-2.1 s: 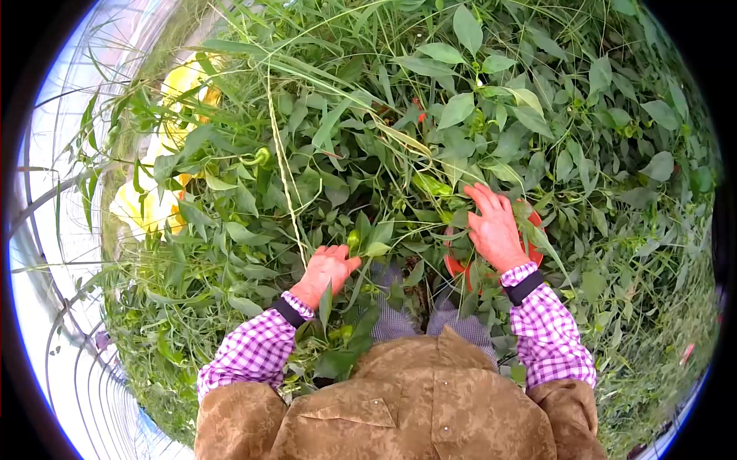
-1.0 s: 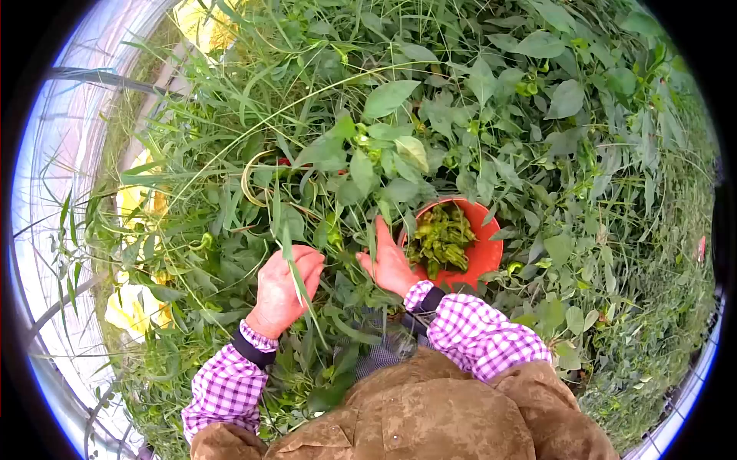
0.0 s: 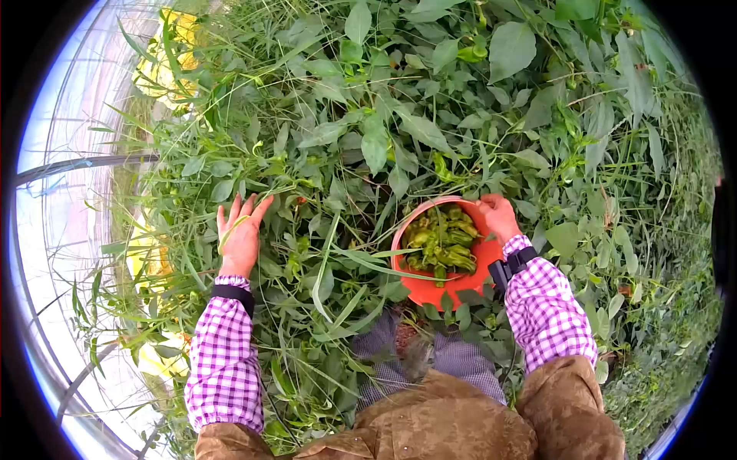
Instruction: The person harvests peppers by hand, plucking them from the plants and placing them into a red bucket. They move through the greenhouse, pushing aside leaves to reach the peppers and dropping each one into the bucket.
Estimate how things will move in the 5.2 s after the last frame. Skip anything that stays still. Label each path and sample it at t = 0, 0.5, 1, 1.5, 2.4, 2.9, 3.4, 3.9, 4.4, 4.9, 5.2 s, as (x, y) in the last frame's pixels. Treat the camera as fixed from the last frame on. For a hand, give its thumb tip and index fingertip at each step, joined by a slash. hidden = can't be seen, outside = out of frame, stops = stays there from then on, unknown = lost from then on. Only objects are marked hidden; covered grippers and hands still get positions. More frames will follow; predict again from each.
slender green pepper: hidden hidden hidden hidden hidden hidden hidden (535, 265) (536, 261) (515, 232) hidden
left hand: (247, 221)/(268, 191) (270, 219)/(285, 200) (353, 211)/(385, 188) (339, 205)/(353, 180) (340, 221)/(364, 184) (543, 245)/(546, 236) (529, 258)/(523, 248) (522, 253)/(519, 256) (536, 255)/(536, 258) (505, 251)/(503, 245) (530, 277)/(529, 271)
right hand: (475, 199)/(479, 196) (419, 170)/(442, 152) (363, 232)/(364, 188) (520, 226)/(523, 215) (563, 316)/(567, 295) (559, 316)/(566, 293) (558, 318)/(564, 296) (560, 316)/(565, 293) (562, 314)/(566, 292) (566, 311)/(569, 287) (567, 310)/(569, 286)

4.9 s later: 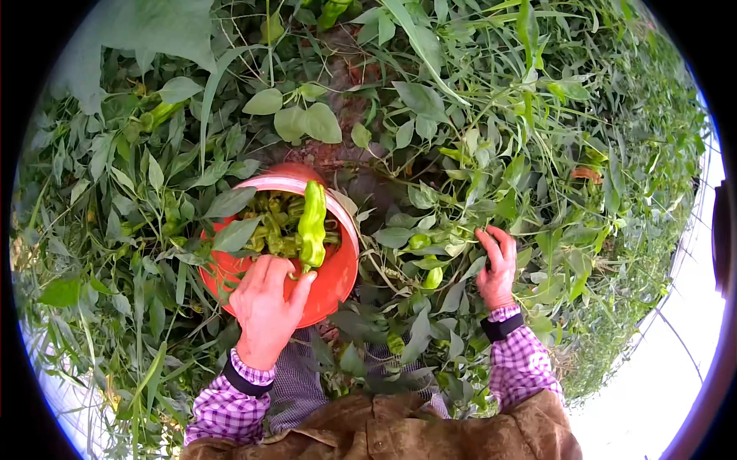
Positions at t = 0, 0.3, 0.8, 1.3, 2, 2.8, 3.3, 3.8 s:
plump light green pepper: (433, 242) (433, 242) (433, 242) (386, 240) (335, 236) hidden hidden hidden
left hand: (304, 270)/(295, 266) (398, 251)/(392, 243) (382, 277)/(372, 274) (376, 290)/(371, 284) (365, 292)/(368, 286) (328, 347)/(323, 328) unknown
right hand: (491, 260)/(480, 229) (491, 261)/(481, 227) (475, 273)/(489, 235) (383, 304)/(388, 284) (396, 312)/(399, 296) (299, 178)/(298, 166) unknown

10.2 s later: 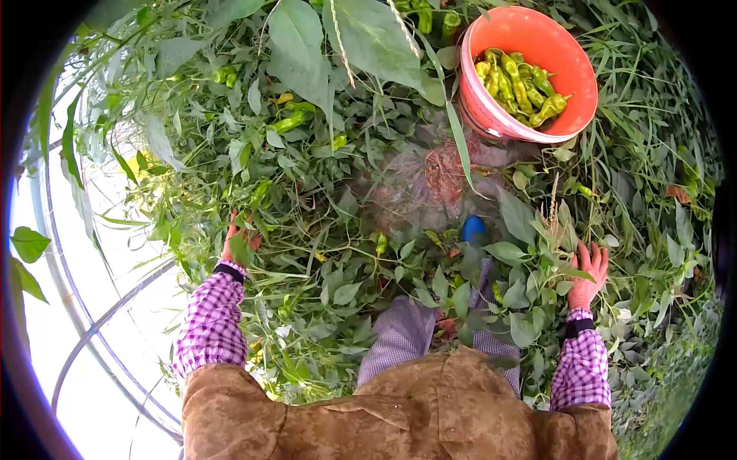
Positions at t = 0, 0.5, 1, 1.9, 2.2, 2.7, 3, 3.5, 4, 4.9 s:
left hand: (237, 217)/(239, 207) (247, 220)/(254, 209) (302, 252)/(308, 238) (293, 223)/(279, 207) (301, 225)/(278, 207) (301, 229)/(275, 210) (289, 229)/(267, 210) (246, 249)/(230, 229) (259, 162)/(249, 102) outside
right hand: (576, 255)/(582, 241) (576, 255)/(583, 240) (569, 248)/(577, 232) (538, 231)/(534, 226) (510, 228)/(504, 223) (478, 202)/(478, 199) (423, 160)/(429, 154) (331, 61)/(348, 52) (480, 160)/(485, 152) (568, 160)/(563, 157)

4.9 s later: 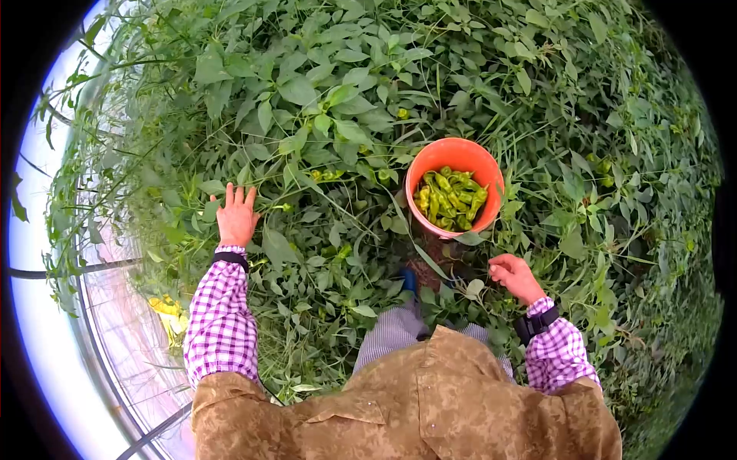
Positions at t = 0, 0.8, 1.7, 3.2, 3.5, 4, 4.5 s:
small green pepper: hidden (382, 181) (397, 204) hidden hidden hidden hidden
left hand: (253, 206)/(252, 184) (242, 216)/(243, 194) (244, 214)/(245, 194) (247, 225)/(255, 200) (251, 228)/(259, 202) (248, 227)/(252, 207) (251, 228)/(256, 207)
right hand: (493, 265)/(491, 261) (385, 186)/(395, 175) (380, 176)/(384, 182) (334, 184)/(330, 176) (315, 195)/(306, 187) (391, 162)/(394, 158) (352, 135)/(357, 123)

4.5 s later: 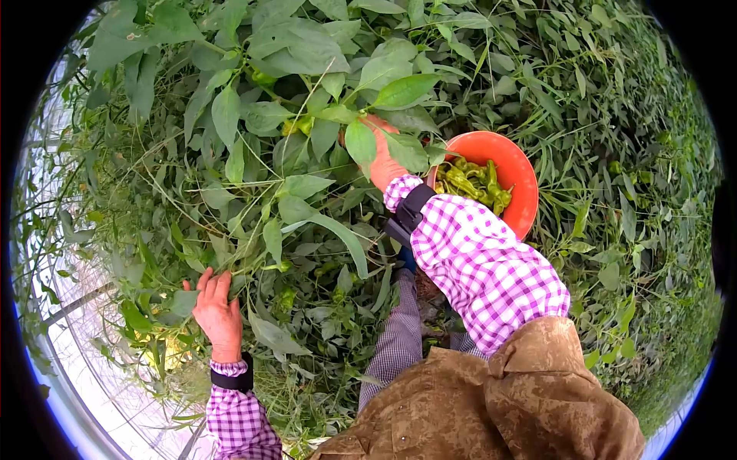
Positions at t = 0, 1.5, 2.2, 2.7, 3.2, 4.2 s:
left hand: (229, 297)/(228, 270) (217, 291)/(212, 269) (216, 301)/(213, 276) (228, 308)/(226, 281) (240, 313)/(236, 291) (240, 315)/(234, 293)
right hand: (348, 134)/(352, 114) (398, 165)/(394, 159) (362, 196)/(364, 177) (367, 196)/(365, 184) (365, 197)/(367, 180) (356, 191)/(356, 171)

